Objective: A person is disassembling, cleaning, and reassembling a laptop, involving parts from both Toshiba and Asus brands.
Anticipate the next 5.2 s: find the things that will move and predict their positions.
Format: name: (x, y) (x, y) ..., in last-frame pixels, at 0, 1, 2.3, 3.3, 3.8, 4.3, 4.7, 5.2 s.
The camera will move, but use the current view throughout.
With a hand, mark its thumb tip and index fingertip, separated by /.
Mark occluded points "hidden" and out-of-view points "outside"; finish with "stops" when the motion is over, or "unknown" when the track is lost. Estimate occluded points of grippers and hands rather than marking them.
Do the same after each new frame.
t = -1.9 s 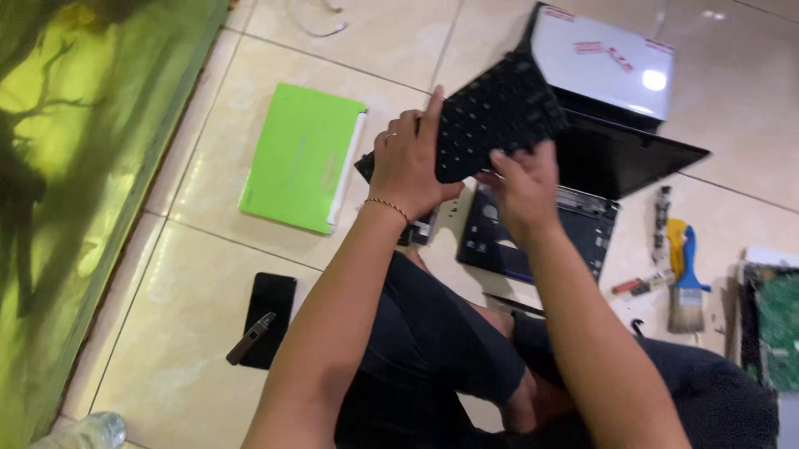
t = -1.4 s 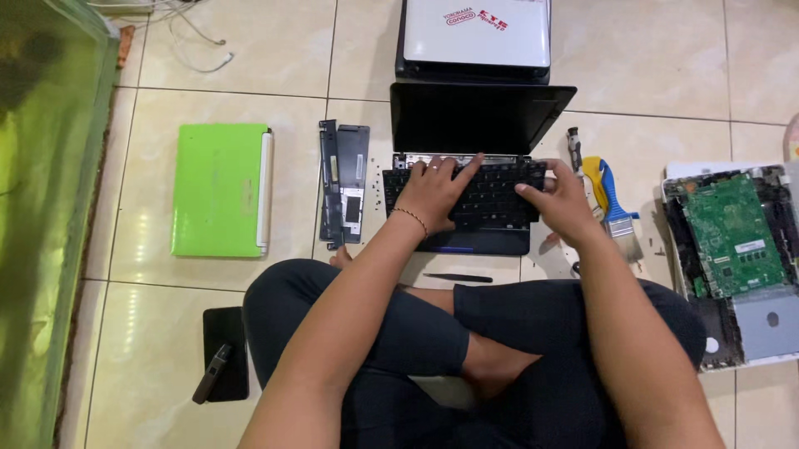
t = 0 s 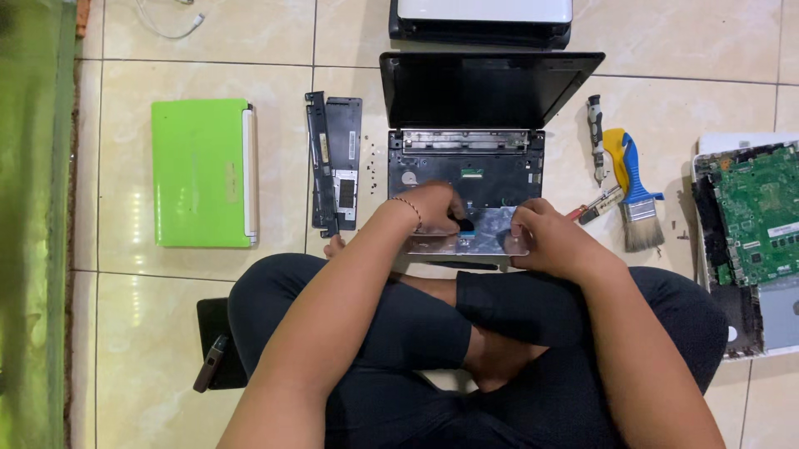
black laptop keyboard: (467, 232) (469, 235) (457, 226) (463, 135) (474, 130) stops
left hand: (457, 230)/(457, 220) (462, 185)/(459, 183) (438, 192)/(462, 191) (465, 168)/(467, 167) (467, 169)/(468, 165) (460, 168)/(468, 161) stops
right hand: (508, 264)/(512, 235) (497, 268)/(507, 238) (497, 249)/(477, 208) (504, 118)/(512, 109) (485, 175)/(485, 170) (482, 170)/(485, 160) stops

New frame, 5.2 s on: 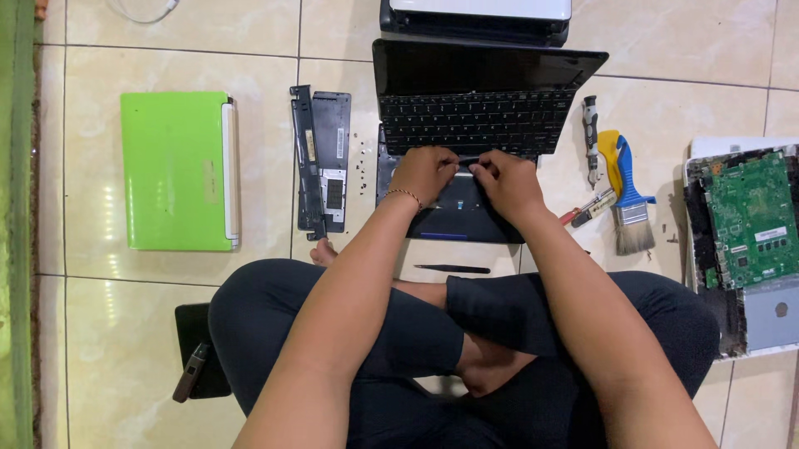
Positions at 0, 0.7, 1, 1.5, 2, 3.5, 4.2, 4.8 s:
left hand: (450, 166)/(458, 161) (460, 163)/(466, 164) (458, 163)/(463, 164) (452, 155)/(458, 155) (450, 160)/(456, 159) (452, 172)/(456, 169) (454, 174)/(456, 169) (458, 182)/(456, 172)

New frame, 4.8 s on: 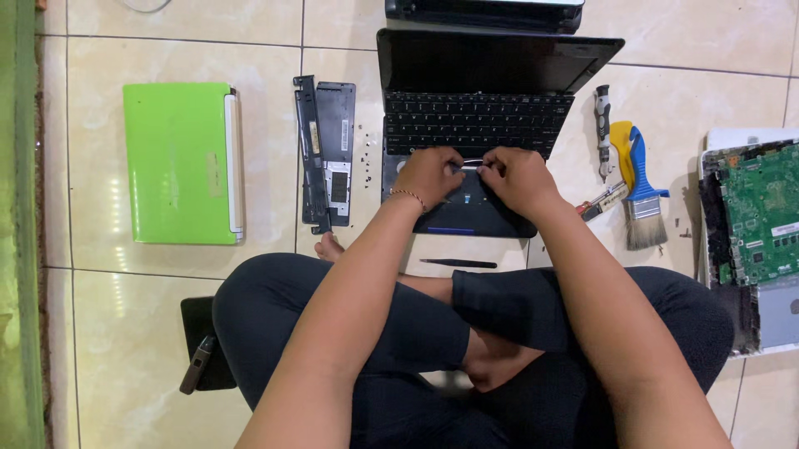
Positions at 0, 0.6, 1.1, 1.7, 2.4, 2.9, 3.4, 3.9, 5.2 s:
black laptop keyboard: (476, 125) (472, 126) (472, 126) (474, 126) (465, 152) (465, 172) (464, 170) (462, 170) (459, 177)
left hand: (462, 175)/(461, 166) (462, 172)/(457, 171) (463, 174)/(457, 168) (464, 174)/(461, 170) (447, 159)/(442, 150) (404, 169)/(386, 144) (399, 175)/(378, 146) (388, 172)/(379, 139) (379, 177)/(385, 146)
right hand: (486, 169)/(484, 163) (484, 170)/(488, 165) (490, 177)/(494, 168) (483, 172)/(487, 173) (512, 151)/(517, 136) (516, 178)/(548, 156) (524, 179)/(554, 149) (536, 176)/(547, 139) (502, 207)/(506, 142)

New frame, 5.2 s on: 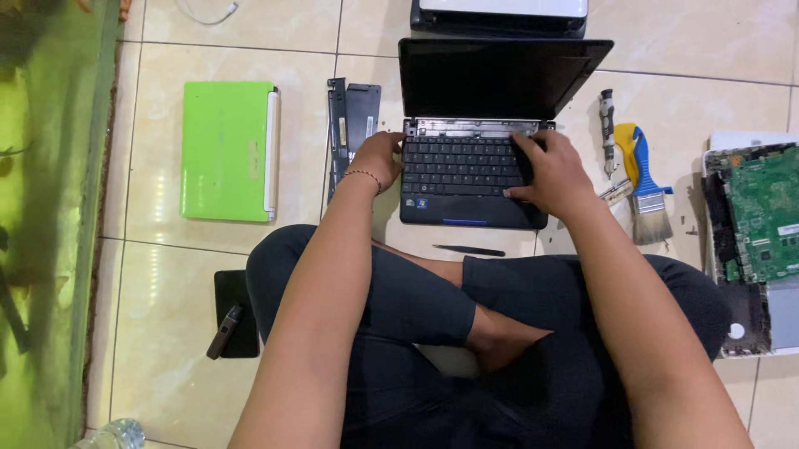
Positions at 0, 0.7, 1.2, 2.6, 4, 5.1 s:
left hand: (399, 167)/(406, 140) (404, 174)/(403, 147) (400, 177)/(401, 156) (421, 162)/(414, 142) (407, 153)/(402, 146) (402, 167)/(404, 160)
right hand: (511, 195)/(515, 134) (512, 196)/(512, 136) (501, 234)/(496, 152) (483, 210)/(497, 153) (550, 148)/(554, 146) (549, 163)/(554, 159)

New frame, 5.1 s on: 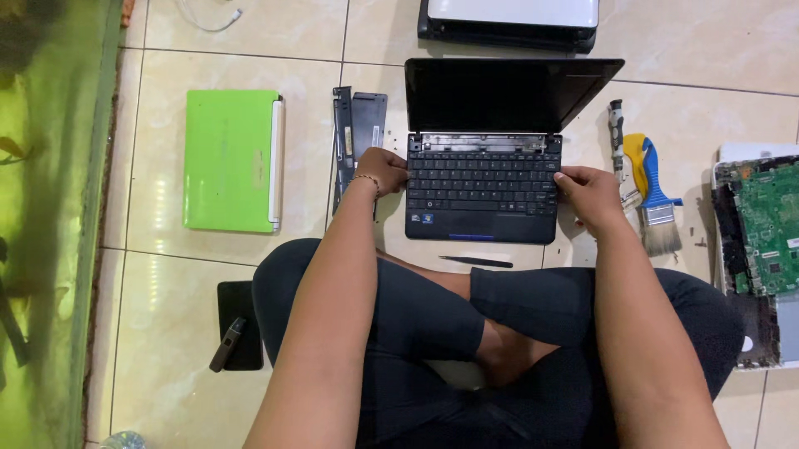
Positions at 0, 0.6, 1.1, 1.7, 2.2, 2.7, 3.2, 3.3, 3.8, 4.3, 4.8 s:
black laptop keyboard: (483, 183) (484, 181) (483, 182) (481, 180) (481, 181) (481, 182) (478, 187) (478, 186) (479, 180) (480, 168) (470, 207)
left hand: (407, 177)/(409, 170) (377, 174)/(371, 169) (409, 186)/(403, 167) (438, 209)/(447, 155) (442, 213)/(445, 155) (442, 207)/(446, 150) (445, 207)/(452, 154) (452, 216)/(454, 158) (449, 226)/(459, 149) (431, 193)/(436, 125) (419, 206)/(419, 195)
right hand: (557, 174)/(561, 170) (556, 182)/(558, 177) (557, 178)/(566, 151) (502, 201)/(518, 152) (500, 200)/(509, 151) (500, 201)/(515, 154) (480, 171)/(508, 161) (481, 171)/(510, 161) (478, 158)/(507, 150) (494, 157)/(525, 151) (495, 220)/(514, 219)

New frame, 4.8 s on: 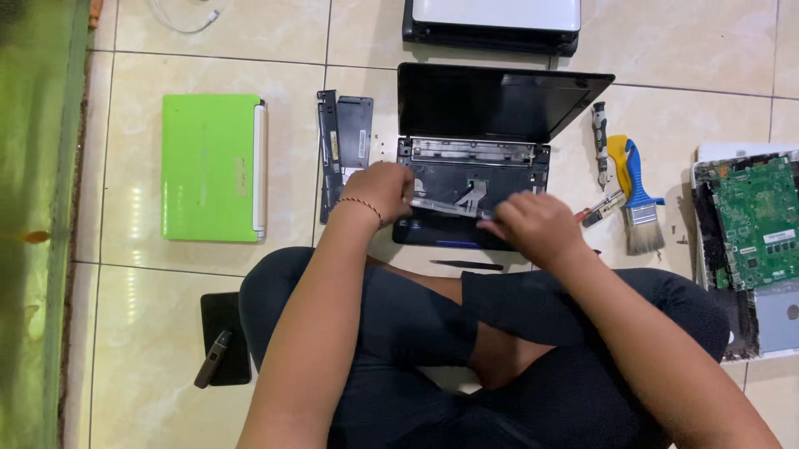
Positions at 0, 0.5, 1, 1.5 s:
black laptop keyboard: (459, 211) (473, 227) stops
left hand: (408, 211)/(408, 200) (452, 212)/(452, 200) (459, 187)/(462, 185) (460, 185)/(459, 185)
right hand: (485, 224)/(504, 222) (488, 256)/(481, 243) (493, 188)/(495, 183) (489, 185)/(493, 182)

